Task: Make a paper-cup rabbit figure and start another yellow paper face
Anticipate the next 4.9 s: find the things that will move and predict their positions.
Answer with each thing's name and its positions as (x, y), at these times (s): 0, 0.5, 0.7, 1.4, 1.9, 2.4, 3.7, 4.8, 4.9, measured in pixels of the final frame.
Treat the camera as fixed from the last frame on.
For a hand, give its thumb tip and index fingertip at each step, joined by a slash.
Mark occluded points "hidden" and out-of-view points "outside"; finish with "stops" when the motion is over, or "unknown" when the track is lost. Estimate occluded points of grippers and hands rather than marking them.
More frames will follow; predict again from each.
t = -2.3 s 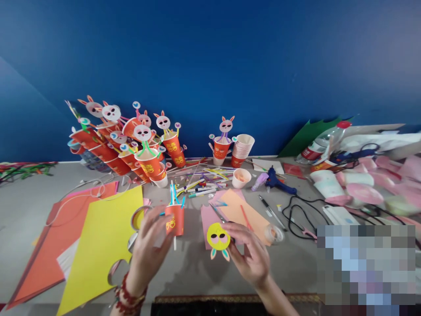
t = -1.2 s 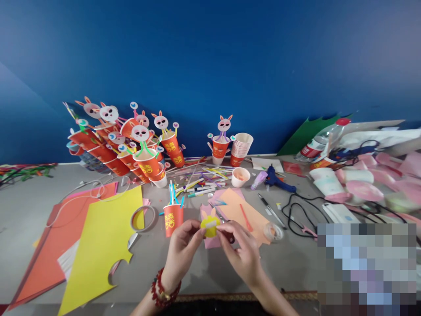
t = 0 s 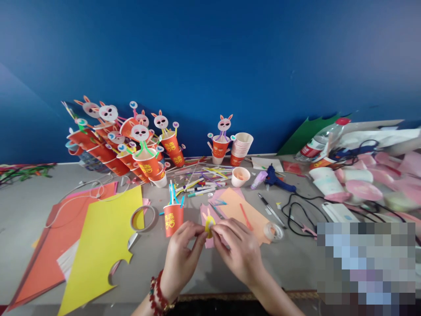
right hand: (216, 231)/(211, 233) (222, 229)/(218, 235) (220, 230)/(214, 233) (215, 244)/(204, 230) (217, 242)/(205, 231) (216, 232)/(210, 230) (219, 228)/(215, 234) (215, 234)/(220, 243) (214, 236)/(218, 245)

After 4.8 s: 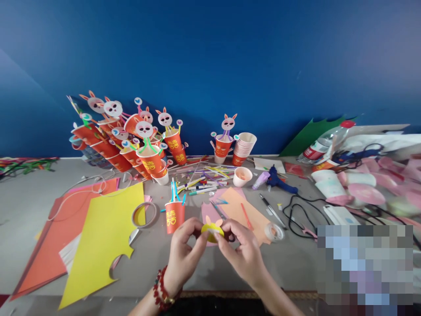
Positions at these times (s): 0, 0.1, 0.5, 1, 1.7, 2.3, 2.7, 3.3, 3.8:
right hand: (217, 232)/(221, 241) (216, 233)/(220, 243) (216, 233)/(222, 243) (217, 231)/(223, 242) (216, 230)/(221, 238) (215, 230)/(211, 232) stops

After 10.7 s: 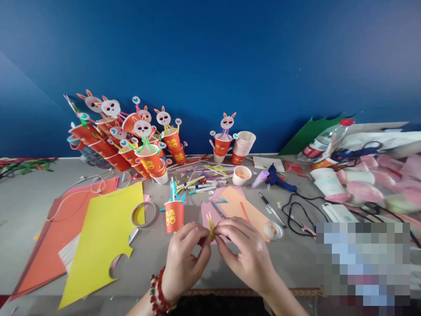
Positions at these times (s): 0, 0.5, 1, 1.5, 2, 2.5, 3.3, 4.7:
right hand: (221, 233)/(214, 236) (219, 235)/(217, 243) (221, 235)/(219, 242) (221, 235)/(220, 243) (221, 234)/(222, 244) (218, 236)/(219, 243) (219, 237)/(221, 247) (220, 238)/(217, 244)

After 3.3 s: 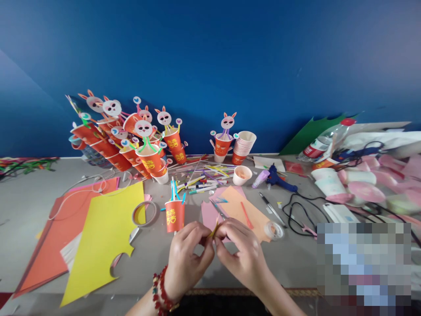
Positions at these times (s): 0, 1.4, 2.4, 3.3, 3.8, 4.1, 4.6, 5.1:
yellow paper rabbit face: (214, 231) (215, 229) (211, 232) (198, 230) (204, 230) (207, 230) (209, 233) (210, 231)
left hand: (209, 236)/(212, 243) (208, 237)/(211, 246) (201, 229)/(205, 241) (204, 235)/(201, 238) (195, 225)/(211, 234) (206, 237)/(205, 240) (206, 236)/(209, 241) (208, 234)/(210, 240)
right hand: (219, 237)/(221, 247) (220, 237)/(217, 244) (232, 233)/(232, 242) (213, 223)/(211, 223) (212, 222)/(214, 229) (214, 221)/(216, 228) (210, 226)/(214, 235) (211, 226)/(216, 234)

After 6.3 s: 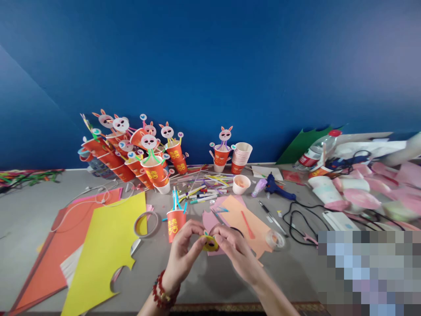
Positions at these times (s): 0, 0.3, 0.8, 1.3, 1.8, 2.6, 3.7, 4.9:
yellow paper rabbit face: (210, 243) (215, 249) (214, 259) (208, 237) (212, 233) (203, 246) (208, 258) (214, 261)
red paper cup with blue straws: (176, 225) (176, 225) (176, 225) (176, 225) (176, 225) (184, 236) (188, 233) (194, 265)
left hand: (204, 237)/(205, 240) (206, 247)/(210, 249) (204, 261)/(210, 259) (200, 240)/(204, 237) (171, 218)/(157, 204) (188, 235)/(167, 217) (185, 233)/(174, 214) (188, 255)/(196, 240)
right hand: (215, 233)/(213, 247) (227, 227)/(215, 251) (224, 233)/(218, 240) (217, 240)/(220, 248) (222, 232)/(224, 240) (211, 237)/(213, 242) (218, 251)/(221, 253) (219, 246)/(224, 249)

